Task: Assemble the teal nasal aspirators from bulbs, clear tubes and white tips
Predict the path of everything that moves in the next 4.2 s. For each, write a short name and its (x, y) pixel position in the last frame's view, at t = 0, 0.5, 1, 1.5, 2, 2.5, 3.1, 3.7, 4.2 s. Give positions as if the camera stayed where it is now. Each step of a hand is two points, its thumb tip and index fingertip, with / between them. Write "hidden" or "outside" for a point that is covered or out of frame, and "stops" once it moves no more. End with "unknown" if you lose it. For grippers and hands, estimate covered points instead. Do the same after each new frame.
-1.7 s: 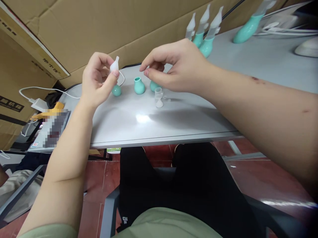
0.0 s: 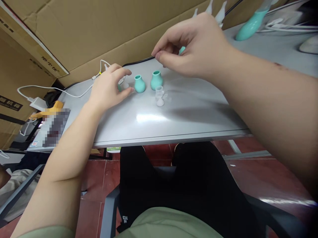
white pointed aspirator tip: (160, 101) (160, 101) (160, 101) (160, 101) (160, 101) (149, 89) (147, 95) (148, 97) (147, 101)
left hand: (127, 89)/(131, 76) (132, 90)/(138, 78) (133, 92)/(139, 80) (136, 91)/(143, 79) (138, 94)/(147, 86) (152, 95)/(152, 70) (145, 98)/(149, 93) (147, 101)/(144, 97) (143, 103)/(143, 100)
right hand: (160, 54)/(151, 62) (161, 64)/(157, 69) (161, 70)/(154, 74) (157, 101)/(151, 97) (159, 101)/(158, 100) (147, 92)/(150, 91) (162, 99)/(162, 95) (167, 99)/(162, 100) (164, 97)/(159, 99)

